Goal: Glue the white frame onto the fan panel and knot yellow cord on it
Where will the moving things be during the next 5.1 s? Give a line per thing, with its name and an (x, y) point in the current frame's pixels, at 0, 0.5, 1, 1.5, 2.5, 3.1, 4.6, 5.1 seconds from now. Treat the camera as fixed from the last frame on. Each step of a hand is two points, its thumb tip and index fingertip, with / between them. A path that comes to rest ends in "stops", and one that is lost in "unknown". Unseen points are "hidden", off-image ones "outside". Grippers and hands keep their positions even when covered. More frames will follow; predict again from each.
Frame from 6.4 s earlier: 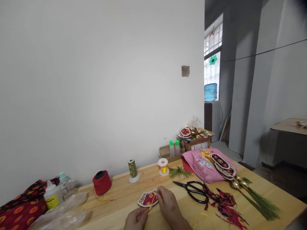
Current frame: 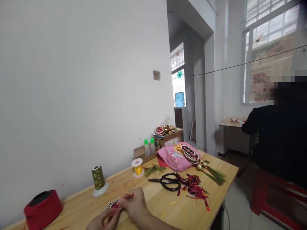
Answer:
yellow cord: (118, 207) (119, 211) (118, 213) (112, 217) (113, 215) (115, 213) (116, 216) (114, 218)

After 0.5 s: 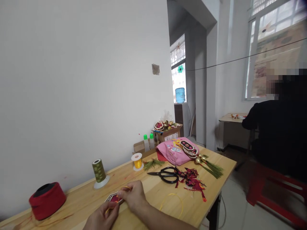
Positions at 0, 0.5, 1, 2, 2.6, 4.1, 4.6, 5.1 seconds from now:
yellow cord: (118, 202) (118, 203) (112, 207) (113, 206) (115, 203) (115, 206) (114, 208) (113, 214)

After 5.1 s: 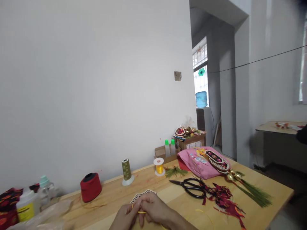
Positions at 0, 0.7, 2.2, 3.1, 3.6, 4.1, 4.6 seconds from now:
yellow cord: (140, 212) (138, 202) (135, 209) (141, 219) (141, 208) stops
left hand: (142, 199)/(140, 223) (139, 201)/(138, 214) (139, 209)/(142, 201) (141, 213)/(138, 227) (141, 205)/(137, 218) (143, 210)/(143, 217) (144, 211)/(142, 222)
right hand: (138, 202)/(133, 212) (139, 207)/(139, 205) (140, 209)/(139, 211) (154, 197)/(153, 190) (153, 208)/(150, 210) (159, 195)/(156, 194) (145, 209)/(145, 205)

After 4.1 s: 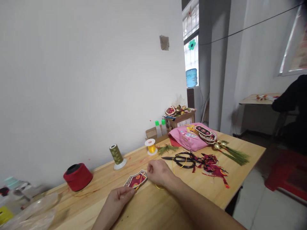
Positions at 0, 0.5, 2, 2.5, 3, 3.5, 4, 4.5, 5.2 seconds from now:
yellow cord: (138, 187) (136, 186) (136, 185) (136, 183) (137, 183) (133, 183) (138, 184) (137, 182) (137, 187)
left hand: (136, 189)/(137, 195) (137, 189)/(137, 199) (137, 183)/(140, 192) unknown
right hand: (151, 173)/(148, 173) (137, 188)/(138, 185) (134, 180)/(136, 183) (136, 175)/(137, 179) (138, 172)/(138, 176) (136, 175)/(136, 178) (136, 177)/(136, 180) (137, 175)/(136, 177) (139, 180)/(137, 181)

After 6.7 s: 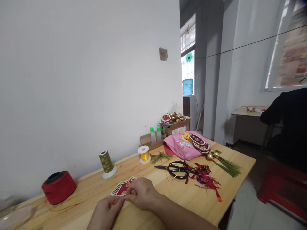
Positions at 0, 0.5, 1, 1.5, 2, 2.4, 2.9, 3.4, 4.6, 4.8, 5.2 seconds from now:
left hand: (126, 196)/(124, 208) (127, 198)/(125, 210) (129, 198)/(128, 208) (128, 198)/(127, 212) (129, 198)/(128, 210) (126, 198)/(126, 194) (126, 197)/(127, 195) (126, 199)/(128, 200) (126, 197)/(126, 203) (126, 197)/(125, 206) (127, 197)/(126, 207)
right hand: (125, 197)/(126, 196) (129, 192)/(128, 193) (126, 194)/(127, 194) (123, 194)/(124, 194) (126, 190)/(127, 190) (125, 191)/(125, 192) (124, 192)/(125, 192) (126, 191)/(127, 190) (127, 189)/(128, 188) (129, 188)/(131, 187) (132, 186)/(132, 193)

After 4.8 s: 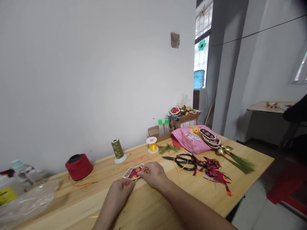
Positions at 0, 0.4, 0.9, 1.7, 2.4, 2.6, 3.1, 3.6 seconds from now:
right hand: (138, 173)/(141, 173) (141, 171)/(141, 178) (142, 186)/(143, 188) (142, 186)/(142, 190) unknown

